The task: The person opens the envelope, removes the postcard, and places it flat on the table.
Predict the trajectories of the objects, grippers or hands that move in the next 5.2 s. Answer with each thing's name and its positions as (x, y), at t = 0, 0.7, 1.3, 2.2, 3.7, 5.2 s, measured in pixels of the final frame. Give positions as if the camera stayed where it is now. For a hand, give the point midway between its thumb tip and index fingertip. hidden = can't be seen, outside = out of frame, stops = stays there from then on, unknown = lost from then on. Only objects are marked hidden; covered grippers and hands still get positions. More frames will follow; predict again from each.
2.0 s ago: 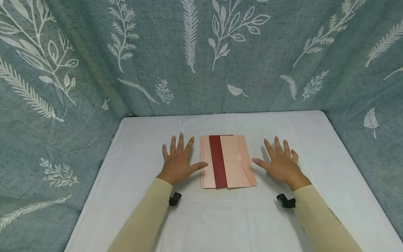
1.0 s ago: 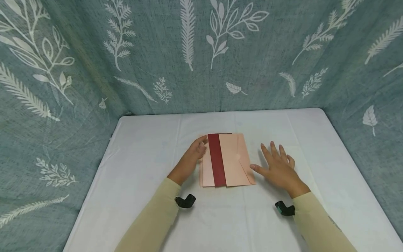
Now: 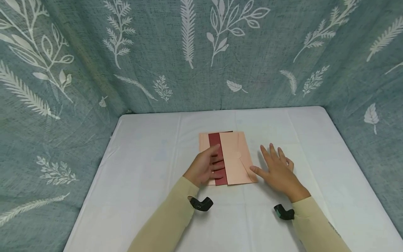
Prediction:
pink envelope: (237, 157) (238, 159) (237, 161) (234, 174) (232, 169) (233, 169)
left hand: (211, 148) (215, 155) (216, 154) (211, 169) (222, 166) unknown

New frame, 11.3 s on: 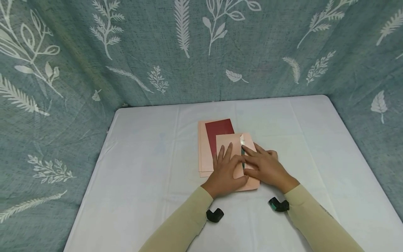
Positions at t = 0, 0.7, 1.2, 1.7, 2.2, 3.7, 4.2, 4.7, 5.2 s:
green postcard with white text: (243, 155) (248, 157) (250, 158) (253, 158) (254, 159) (258, 157) (258, 157) (258, 157) (264, 156)
right hand: (232, 162) (240, 161) (245, 161) (248, 161) (250, 162) (270, 142) (265, 145) (258, 150) (264, 149)

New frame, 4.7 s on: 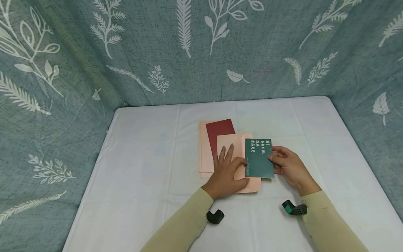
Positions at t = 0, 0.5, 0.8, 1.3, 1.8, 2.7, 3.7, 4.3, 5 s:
green postcard with white text: (259, 158) (265, 157) (271, 156) (278, 155) (287, 153) (294, 153) stops
left hand: (238, 170) (237, 170) (237, 170) (237, 170) (237, 170) (237, 171) (240, 169) (211, 143) (193, 136)
right hand: (259, 151) (265, 150) (270, 150) (277, 148) (286, 146) (295, 143) (280, 139) (249, 151) (238, 167)

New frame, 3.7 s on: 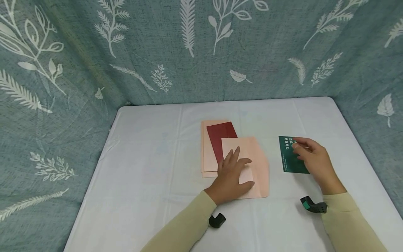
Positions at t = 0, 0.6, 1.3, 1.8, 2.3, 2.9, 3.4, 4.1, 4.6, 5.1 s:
dark red envelope: (226, 148) (226, 148) (226, 148) (226, 148) (229, 148) (223, 144) (201, 136) (206, 133) (221, 142) (232, 154)
left hand: (242, 169) (213, 143) (195, 136) (202, 140) (208, 143) (201, 139) (180, 133) (183, 131) (196, 138) (208, 146)
right hand: (283, 140) (252, 151) (240, 167) (240, 168) unknown

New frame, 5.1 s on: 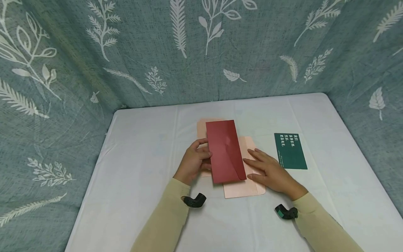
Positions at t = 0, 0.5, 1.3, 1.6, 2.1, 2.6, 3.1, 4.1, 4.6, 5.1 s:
dark red envelope: (225, 152) (234, 162) (239, 164) stops
left hand: (204, 146) (212, 155) (213, 154) (220, 154) (230, 168) (228, 168) unknown

